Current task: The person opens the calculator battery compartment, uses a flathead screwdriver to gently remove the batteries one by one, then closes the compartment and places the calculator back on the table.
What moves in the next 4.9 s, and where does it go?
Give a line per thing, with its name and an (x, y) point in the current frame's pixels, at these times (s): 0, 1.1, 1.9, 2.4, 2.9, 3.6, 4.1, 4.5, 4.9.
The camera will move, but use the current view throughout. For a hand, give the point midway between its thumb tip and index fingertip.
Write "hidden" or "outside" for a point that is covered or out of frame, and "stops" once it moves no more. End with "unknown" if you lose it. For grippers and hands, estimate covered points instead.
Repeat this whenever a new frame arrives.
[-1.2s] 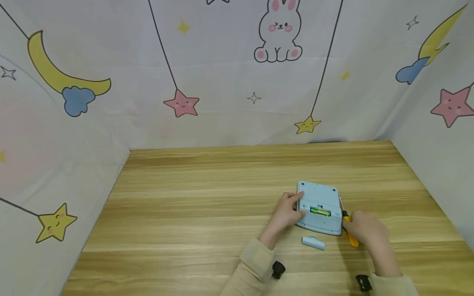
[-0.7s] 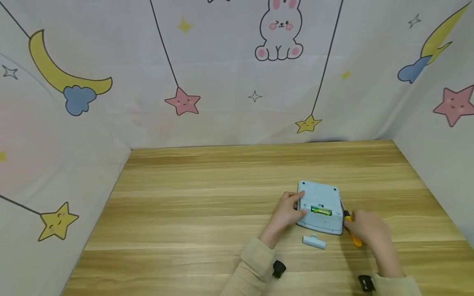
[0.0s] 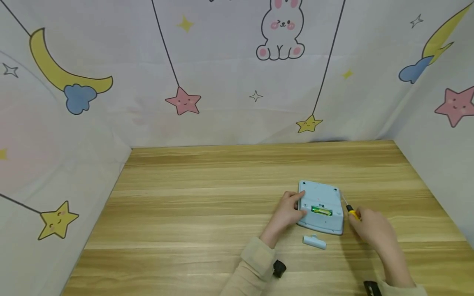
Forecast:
yellow-handled flathead screwdriver: (353, 213) (354, 220) (355, 225) (351, 222) (348, 221) (352, 221) (354, 221) (359, 222) (362, 223)
right hand: (347, 219) (347, 225) (347, 227) (344, 229) (347, 230) (344, 221) (347, 222) (353, 221) (357, 222)

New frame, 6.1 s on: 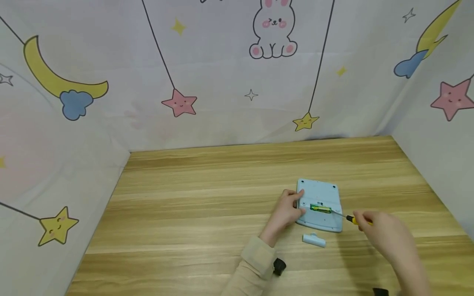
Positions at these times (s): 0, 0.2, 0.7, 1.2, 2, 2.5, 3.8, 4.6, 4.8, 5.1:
yellow-handled flathead screwdriver: (355, 220) (351, 220) (354, 220) (359, 219) (359, 219) (356, 217) (373, 205) (371, 210) (369, 211) (367, 212)
right hand: (347, 218) (346, 220) (346, 218) (353, 219) (352, 219) (351, 219) (367, 206) (364, 211) stops

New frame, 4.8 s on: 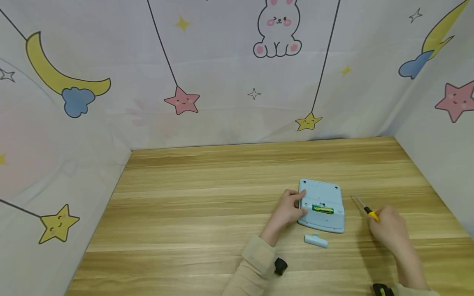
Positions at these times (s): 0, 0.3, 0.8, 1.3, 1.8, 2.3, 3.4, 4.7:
yellow-handled flathead screwdriver: (372, 214) (370, 215) (370, 218) (369, 220) (369, 220) (374, 224) stops
right hand: (367, 214) (365, 214) (364, 218) (363, 219) (363, 219) (364, 217) (349, 211) (322, 211)

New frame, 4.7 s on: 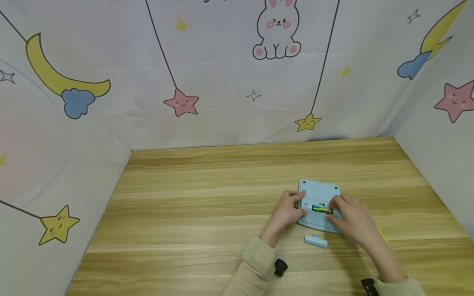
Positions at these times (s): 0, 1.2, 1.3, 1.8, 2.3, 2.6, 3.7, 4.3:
green battery: (323, 210) (322, 208) (322, 208) (322, 210) (323, 210) (324, 212) (331, 217) (344, 226)
right hand: (322, 212) (322, 211) (322, 211) (321, 212) (320, 212) (316, 214) (322, 217) (334, 226)

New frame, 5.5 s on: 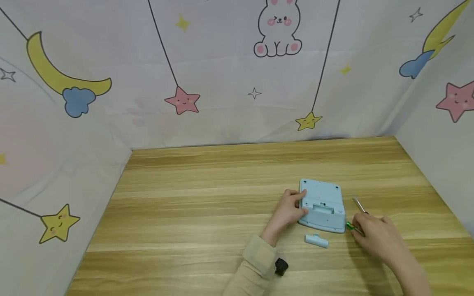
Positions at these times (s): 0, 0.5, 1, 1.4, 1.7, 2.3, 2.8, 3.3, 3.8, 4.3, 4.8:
right hand: (346, 231) (348, 232) (348, 234) (348, 233) (348, 233) (345, 233) (344, 233) (343, 232) (338, 228) (330, 224) (321, 224)

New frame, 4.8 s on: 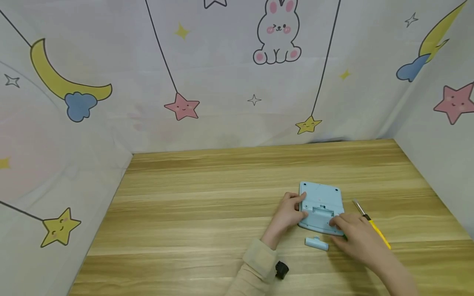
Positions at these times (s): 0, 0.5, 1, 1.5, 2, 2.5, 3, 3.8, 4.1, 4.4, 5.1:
light blue battery cover: (316, 243) (316, 243) (316, 243) (315, 244) (314, 245) (315, 245) (316, 245) (317, 238) (319, 230) (319, 223) (320, 213)
right hand: (323, 231) (313, 237) (309, 240) (309, 242) (309, 244) (310, 244) (310, 245) (312, 234) (315, 227) (315, 222) (316, 211)

